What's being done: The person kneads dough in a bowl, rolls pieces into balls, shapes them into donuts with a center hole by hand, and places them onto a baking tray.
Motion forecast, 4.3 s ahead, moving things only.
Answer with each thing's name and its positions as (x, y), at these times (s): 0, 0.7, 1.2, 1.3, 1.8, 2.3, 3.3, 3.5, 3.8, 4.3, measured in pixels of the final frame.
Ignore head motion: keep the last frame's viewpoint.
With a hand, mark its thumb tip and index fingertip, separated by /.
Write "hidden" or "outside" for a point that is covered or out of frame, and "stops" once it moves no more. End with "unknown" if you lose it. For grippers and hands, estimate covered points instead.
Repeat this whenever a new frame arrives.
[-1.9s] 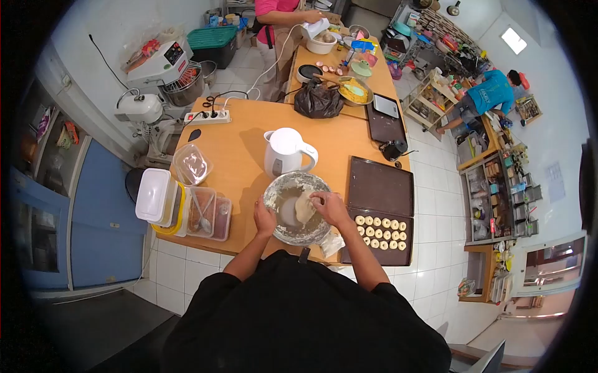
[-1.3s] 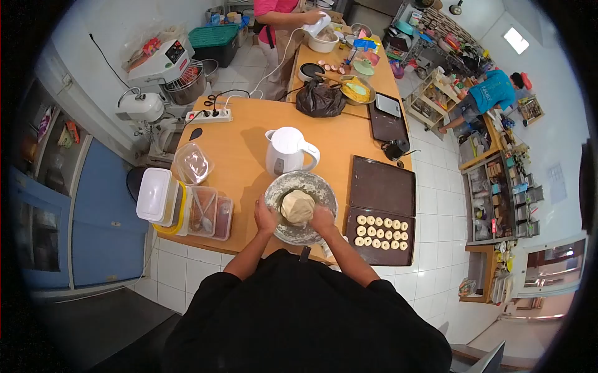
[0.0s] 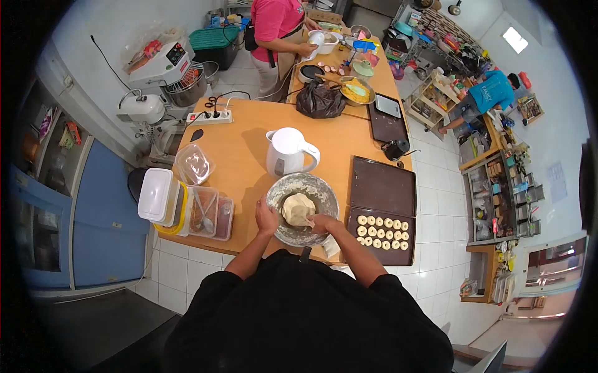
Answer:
left hand: (270, 205)/(265, 192) (271, 206)/(266, 194) (271, 205)/(266, 192) (271, 205)/(266, 192) (276, 204)/(264, 192) (277, 186)/(278, 183) (286, 189)/(294, 182) (296, 187)/(304, 179) (283, 186)/(306, 183) (280, 184)/(296, 175)
right hand: (311, 226)/(307, 215) (312, 217)/(312, 218) (310, 224)/(308, 217) (312, 227)/(308, 219) (317, 196)/(316, 201) (309, 195)/(304, 186) (312, 185)/(325, 160) (293, 185)/(307, 162) (300, 187)/(310, 166) (302, 200)/(301, 180)

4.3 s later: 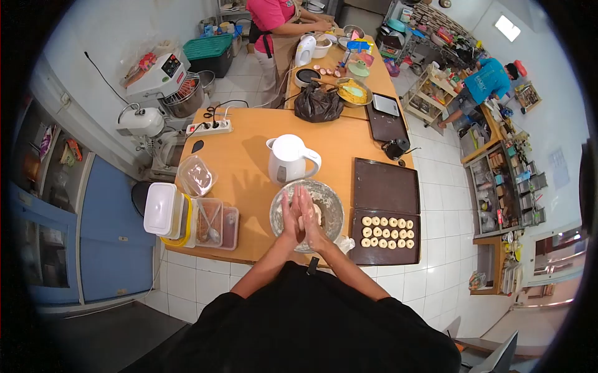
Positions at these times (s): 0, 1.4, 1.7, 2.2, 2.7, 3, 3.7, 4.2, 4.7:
small piece of dough: hidden (317, 225) (312, 208) hidden hidden hidden (324, 212) stops
left hand: (283, 192)/(298, 182) (288, 186)/(302, 173) (284, 183)/(299, 173) (310, 194)/(319, 184) (295, 183)/(309, 172) (291, 185)/(306, 174) (302, 192)/(313, 174) (292, 186)/(307, 172) (305, 187)/(311, 169)
right hand: (305, 207)/(303, 187) (315, 190)/(312, 176) (316, 188)/(309, 174) (324, 187)/(325, 168) (322, 192)/(316, 175) (318, 188)/(314, 173) (332, 190)/(320, 173) (323, 193)/(315, 173) (334, 182)/(321, 168)

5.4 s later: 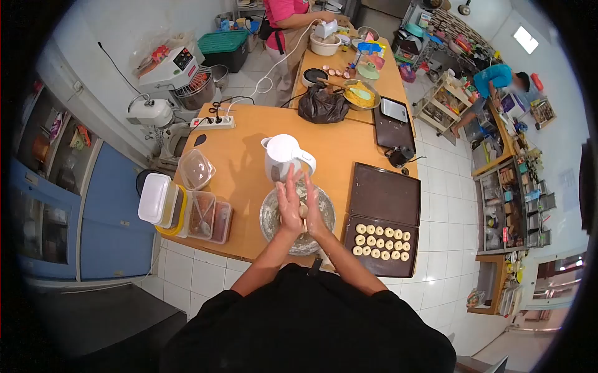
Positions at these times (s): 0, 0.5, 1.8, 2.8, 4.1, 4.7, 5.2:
small piece of dough: (303, 212) (306, 216) (306, 215) (304, 216) (297, 230) (289, 218) (283, 208)
left hand: (277, 183)/(293, 163) (289, 191)/(306, 181) (283, 190)/(299, 175) (283, 184)/(296, 168) (276, 188)/(299, 178) (286, 192)/(310, 179) (258, 180)/(292, 167)
right hand: (307, 191)/(307, 172) (313, 189)/(309, 172) (311, 189)/(308, 173) (317, 189)/(307, 176) (301, 202)/(297, 177) unknown

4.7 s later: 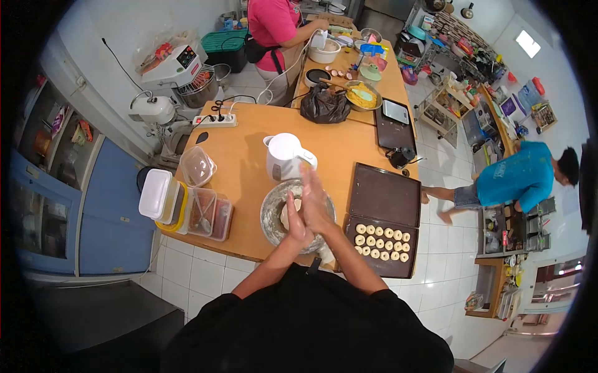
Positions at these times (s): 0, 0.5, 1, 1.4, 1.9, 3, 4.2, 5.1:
left hand: (288, 190)/(311, 178) (260, 177)/(293, 165) (266, 174)/(301, 162) (265, 173)/(301, 160) (264, 173)/(299, 159) (270, 178)/(309, 167) (269, 177)/(308, 165) (275, 177)/(312, 167)

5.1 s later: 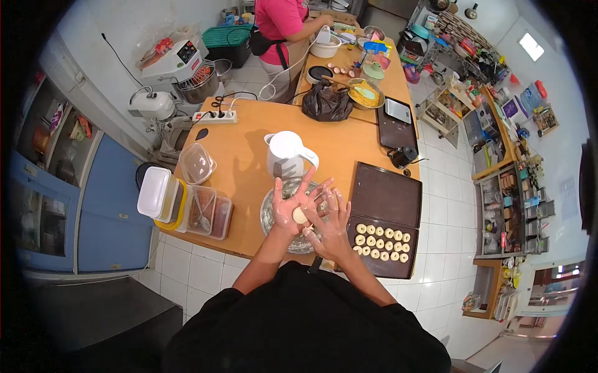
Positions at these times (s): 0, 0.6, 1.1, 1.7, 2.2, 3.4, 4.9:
left hand: (277, 177)/(314, 167) (271, 177)/(308, 164) (268, 176)/(307, 163) (273, 174)/(314, 164) (275, 174)/(316, 166) (269, 172)/(308, 162) (273, 184)/(296, 168)
right hand: (304, 228)/(304, 208) (296, 236)/(295, 215) (304, 233)/(300, 217) (302, 231)/(303, 214) (301, 236)/(301, 216) (309, 244)/(305, 213) (308, 221)/(309, 213)

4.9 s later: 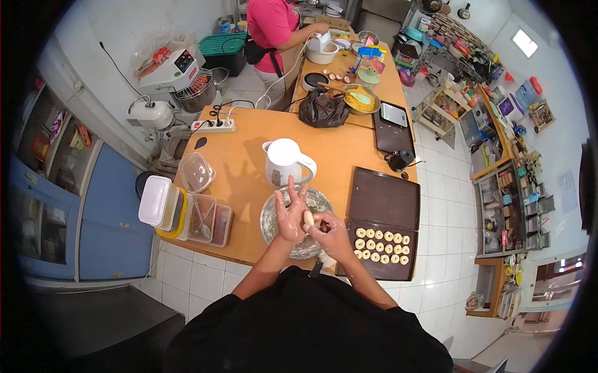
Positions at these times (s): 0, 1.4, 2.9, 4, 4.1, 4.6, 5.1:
small piece of dough: (308, 219) (299, 232) (296, 223) (302, 232) (302, 226) (304, 233) (300, 229)
left hand: (272, 191)/(294, 175) (282, 192)/(323, 189) (265, 194)/(301, 175) (277, 195)/(313, 190) (277, 192)/(315, 187) (280, 197)/(318, 191) (277, 194)/(317, 186)
right hand: (307, 226)/(308, 218) (300, 236)/(304, 221) (299, 241)/(295, 222) (305, 241)/(305, 227) (307, 240)/(305, 227) (304, 242)/(305, 217) (301, 246)/(303, 230)

